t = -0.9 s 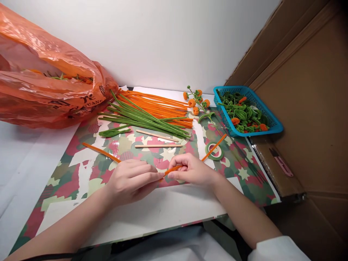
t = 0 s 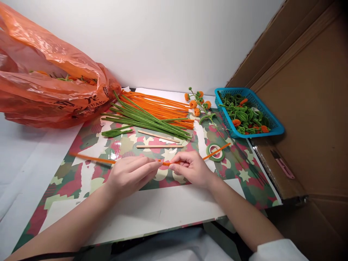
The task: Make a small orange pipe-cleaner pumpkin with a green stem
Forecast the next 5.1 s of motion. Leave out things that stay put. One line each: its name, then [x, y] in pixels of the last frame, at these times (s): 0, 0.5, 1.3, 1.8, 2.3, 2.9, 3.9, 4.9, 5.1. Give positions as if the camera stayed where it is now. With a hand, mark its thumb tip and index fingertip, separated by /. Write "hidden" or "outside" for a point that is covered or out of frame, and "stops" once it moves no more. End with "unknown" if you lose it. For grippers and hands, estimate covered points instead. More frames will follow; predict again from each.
left hand: [156, 165]/[160, 168] [156, 165]/[159, 168] [156, 172]/[165, 172] [160, 164]/[154, 173] [156, 166]/[160, 167] [156, 162]/[160, 165] [156, 170]/[161, 169] [155, 165]/[158, 164] [153, 165]/[160, 165]

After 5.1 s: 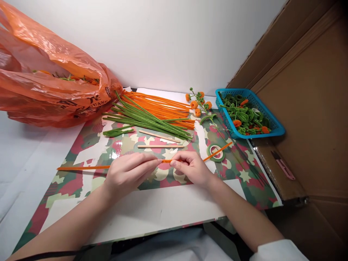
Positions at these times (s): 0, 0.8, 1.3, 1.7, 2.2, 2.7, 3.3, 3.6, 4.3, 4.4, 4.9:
long orange pipe cleaner: [166, 161] [162, 173] [166, 167] [166, 167] [165, 167] [163, 164] stops
left hand: [154, 164]/[161, 165] [161, 177]/[153, 185] [157, 170]/[161, 168] [157, 171]/[161, 170] [157, 170]/[160, 171] [158, 162]/[153, 173] [157, 163]/[158, 161] [153, 165]/[160, 165] [152, 162]/[161, 162] [152, 162]/[161, 162] [151, 159]/[160, 161]
right hand: [169, 163]/[171, 168] [171, 168]/[165, 173] [169, 165]/[171, 171] [168, 166]/[170, 170] [167, 166]/[171, 171] [171, 162]/[168, 169] [172, 160]/[171, 167] [170, 163]/[170, 170] [169, 165]/[164, 170] [168, 166]/[164, 171] [172, 162]/[167, 166]

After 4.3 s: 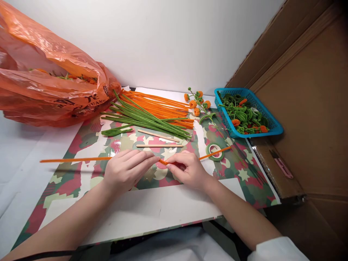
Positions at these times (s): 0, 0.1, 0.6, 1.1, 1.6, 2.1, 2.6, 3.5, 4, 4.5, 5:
long orange pipe cleaner: [163, 162] [163, 162] [163, 162] [163, 160] [161, 169] [161, 210] [162, 215] [161, 181] [161, 170] [158, 196] [161, 172]
left hand: [150, 161]/[160, 161] [150, 161]/[160, 162] [150, 158]/[159, 160] [155, 160]/[159, 157] [159, 171]/[154, 177] [159, 225]/[154, 224] [157, 230]/[154, 237] [156, 190]/[155, 186] [161, 173]/[153, 178] [154, 197]/[146, 199] [151, 170]/[154, 173]
right hand: [168, 164]/[163, 169] [167, 165]/[163, 170] [170, 161]/[165, 166] [171, 161]/[169, 165] [170, 170]/[167, 170] [169, 206]/[172, 199] [168, 207]/[171, 203] [173, 178]/[174, 181] [168, 169]/[168, 170] [165, 191]/[165, 195] [166, 172]/[166, 181]

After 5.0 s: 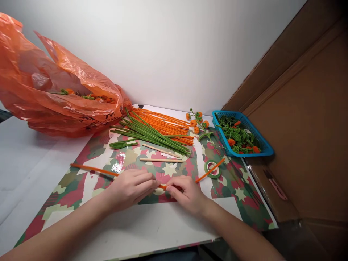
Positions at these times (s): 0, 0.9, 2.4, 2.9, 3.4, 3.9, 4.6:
left hand: [154, 185]/[156, 187] [155, 181]/[157, 185] [159, 182]/[159, 189] [157, 182]/[155, 194] [159, 183]/[157, 191] [157, 184]/[154, 193] [160, 185]/[151, 198]
right hand: [167, 187]/[166, 197] [170, 184]/[169, 188] [166, 185]/[166, 186] stops

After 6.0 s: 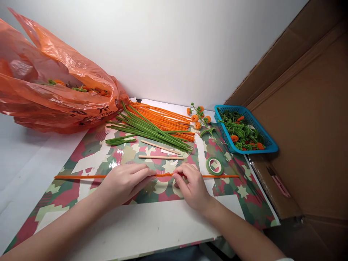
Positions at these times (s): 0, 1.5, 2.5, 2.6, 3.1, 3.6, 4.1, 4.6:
long orange pipe cleaner: [164, 175] [162, 180] [163, 184] [163, 184] [163, 186] [159, 197] [156, 206] [155, 209]
left hand: [152, 175]/[154, 177] [156, 177]/[153, 181] [158, 184]/[158, 188] [159, 183]/[160, 185] [156, 184]/[161, 186] [150, 198]/[152, 206] [149, 208]/[147, 215] [147, 212]/[144, 216]
right hand: [175, 173]/[174, 179] [169, 181]/[167, 186] [167, 183]/[170, 193] [168, 182]/[171, 193] [166, 184]/[171, 196] [161, 197]/[168, 200] [161, 202]/[166, 206] [161, 203]/[165, 209]

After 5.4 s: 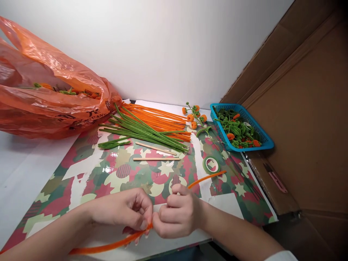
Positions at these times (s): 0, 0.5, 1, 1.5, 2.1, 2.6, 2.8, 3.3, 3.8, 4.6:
long orange pipe cleaner: [150, 226] [153, 204] [158, 186] [158, 189] [159, 187] [159, 193] [159, 188] [158, 182] [161, 178] [161, 168]
left hand: [145, 231]/[142, 235] [150, 206]/[142, 213] [149, 183]/[148, 191] [148, 186]/[150, 193] [152, 187]/[152, 192] [152, 190]/[153, 199] [152, 187]/[154, 195] [152, 182]/[150, 188] [153, 180]/[155, 179] [141, 170]/[141, 171]
right hand: [154, 220]/[158, 224] [155, 205]/[157, 203] [164, 185]/[165, 192] [164, 187]/[166, 194] [165, 185]/[166, 194] [163, 191]/[164, 196] [163, 188]/[165, 193] [165, 183]/[165, 187] [168, 178]/[164, 181] [178, 169]/[180, 174]

